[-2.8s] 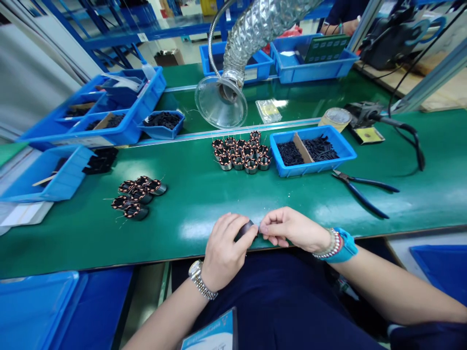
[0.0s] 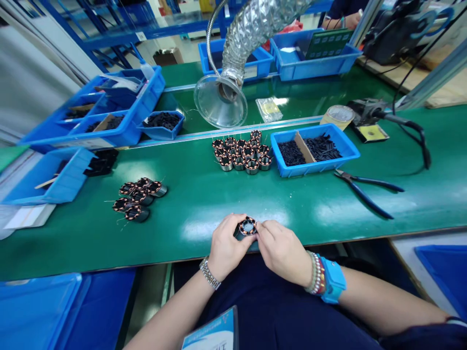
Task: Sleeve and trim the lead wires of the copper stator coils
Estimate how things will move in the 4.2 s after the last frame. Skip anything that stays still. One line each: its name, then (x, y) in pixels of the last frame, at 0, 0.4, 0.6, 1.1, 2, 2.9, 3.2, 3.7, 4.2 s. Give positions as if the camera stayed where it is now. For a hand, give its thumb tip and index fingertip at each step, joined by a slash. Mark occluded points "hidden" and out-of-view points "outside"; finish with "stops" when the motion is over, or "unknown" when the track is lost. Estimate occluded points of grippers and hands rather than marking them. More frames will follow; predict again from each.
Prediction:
copper-wound stator coil: (247, 228) (249, 226) (249, 226) (258, 228) (259, 227) stops
blue-handled cutting pliers: (363, 189) (363, 189) (363, 189) (363, 189) (363, 189) (363, 189) (363, 189) (354, 183) (364, 190)
left hand: (254, 233)/(249, 217) (237, 232)/(239, 224) (240, 227)/(242, 227) (235, 225)/(238, 223) (241, 222)/(240, 229) (246, 233)/(249, 235) (233, 227)/(234, 232) (254, 232)/(249, 220) (261, 215)/(258, 208)
right hand: (261, 237)/(253, 227) (262, 239)/(253, 215) (247, 240)/(240, 218) (251, 238)/(253, 222) (252, 235)/(256, 221) (251, 234)/(260, 224) (251, 232)/(262, 224) (339, 190)/(358, 173) (357, 196)/(356, 184)

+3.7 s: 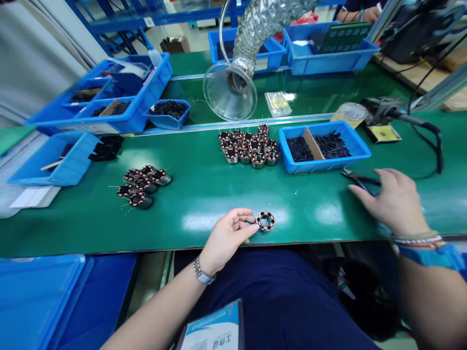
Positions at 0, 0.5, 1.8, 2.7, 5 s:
copper-wound stator coil: (266, 222) (265, 222) (265, 221) (266, 223) (244, 164)
blue-handled cutting pliers: (363, 183) (371, 191) (294, 208) (290, 223) (372, 199)
left hand: (258, 225)/(253, 213) (265, 209)/(263, 203) (268, 203)/(266, 204) (262, 222)/(261, 222) (171, 178)/(159, 179)
right hand: (346, 190)/(366, 173) (364, 196)/(364, 185) (291, 216)/(288, 199) (290, 229)/(282, 210) (342, 166)/(344, 159)

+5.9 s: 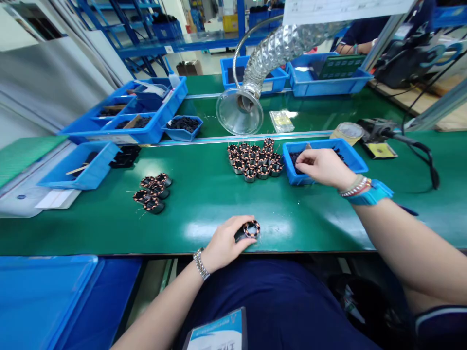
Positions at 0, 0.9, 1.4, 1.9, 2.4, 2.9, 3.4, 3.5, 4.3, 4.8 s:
copper-wound stator coil: (250, 230) (269, 238) (270, 237) (270, 237) (270, 238) (270, 238) (269, 237) (269, 237) (269, 239) (271, 244)
left hand: (254, 239)/(254, 219) (273, 254)/(275, 230) (275, 252)/(280, 230) (274, 252)/(280, 230) (275, 251)/(279, 231) (275, 251)/(278, 231) (271, 251)/(272, 228) (271, 252)/(271, 229) (270, 258)/(262, 228) (261, 244)/(271, 232)
right hand: (299, 167)/(298, 170) (282, 222)/(286, 224) (280, 215)/(279, 218) (278, 219)/(278, 222) (277, 226)/(276, 225) (280, 225)/(277, 227) (280, 225)/(273, 229) (276, 228)/(274, 235) (276, 225)/(283, 237) (279, 238)/(281, 243)

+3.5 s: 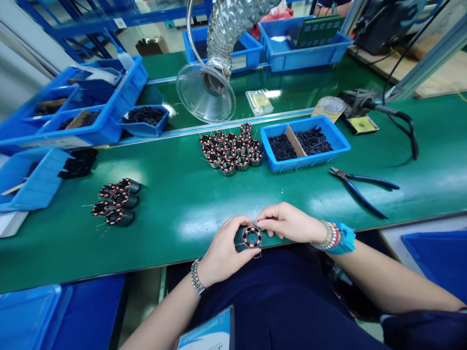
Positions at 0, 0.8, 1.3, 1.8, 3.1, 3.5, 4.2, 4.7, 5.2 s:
copper-wound stator coil: (250, 237) (252, 238) (251, 245) (244, 247) (244, 239) (245, 231) (247, 224) stops
left hand: (256, 249)/(254, 225) (256, 255)/(245, 225) (245, 244)/(252, 231) (254, 260)/(248, 234) (249, 243)/(248, 227) (253, 236)/(245, 225) (228, 225)/(230, 214) (216, 211)/(215, 214) (233, 216)/(232, 221)
right hand: (259, 225)/(258, 231) (258, 221)/(267, 232) (262, 235)/(264, 240) (264, 230)/(260, 237) (257, 231)/(260, 237) (259, 231)/(252, 232) (262, 234)/(256, 214) (248, 237)/(244, 217) (248, 236)/(244, 217)

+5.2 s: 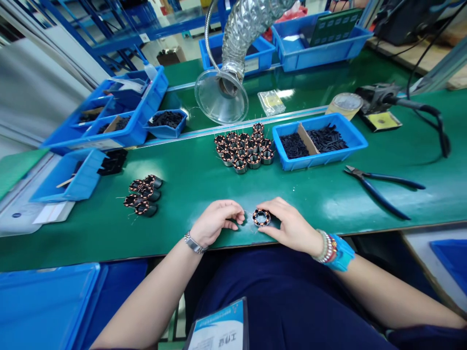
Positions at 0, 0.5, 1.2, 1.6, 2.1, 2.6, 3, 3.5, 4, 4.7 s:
blue-handled cutting pliers: (379, 188) (379, 188) (379, 188) (379, 188) (379, 188) (379, 188) (379, 188) (379, 188) (374, 182) (291, 208)
left hand: (245, 210)/(244, 215) (248, 228)/(255, 222) (238, 211)/(237, 216) (245, 214)/(243, 220) (239, 213)/(240, 219) (242, 218)/(242, 219) (250, 226)/(253, 231) (254, 225)/(250, 223) (255, 211)/(253, 204) (260, 206)/(259, 208)
right hand: (259, 230)/(255, 212) (259, 229)/(256, 211) (259, 227)/(260, 212) (258, 227)/(259, 213) (258, 227)/(260, 214) (258, 228)/(263, 213) (257, 227)/(264, 215) (263, 230)/(269, 206) (368, 194)/(383, 167) (293, 218)/(290, 198)

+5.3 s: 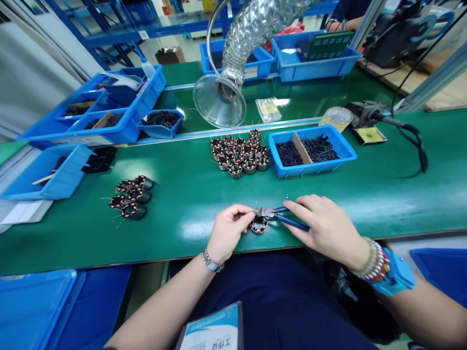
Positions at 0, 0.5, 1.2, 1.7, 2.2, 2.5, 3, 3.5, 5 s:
copper-wound stator coil: (258, 224) (258, 224) (259, 224) (258, 225) (258, 224) (249, 215) (220, 176) stops
copper-wound stator coil: (134, 212) (134, 212) (134, 212) (134, 212) (134, 212) (134, 212) (134, 212) (140, 214) (234, 221)
blue-handled cutting pliers: (286, 216) (286, 210) (282, 224) (281, 226) (313, 207) (322, 208) (328, 195) (333, 181) (333, 181)
left hand: (255, 214)/(254, 214) (254, 216)/(250, 207) (253, 226)/(253, 225) (252, 226)/(254, 228) (253, 237)/(254, 220) (251, 225)/(252, 220) (220, 189)/(219, 172) (144, 218)/(141, 217) (235, 234)/(228, 211)
right hand: (288, 224)/(285, 207) (289, 220)/(288, 202) (285, 233)/(280, 213) (284, 234)/(280, 216) (311, 217)/(312, 198) (323, 218)/(323, 197) unknown

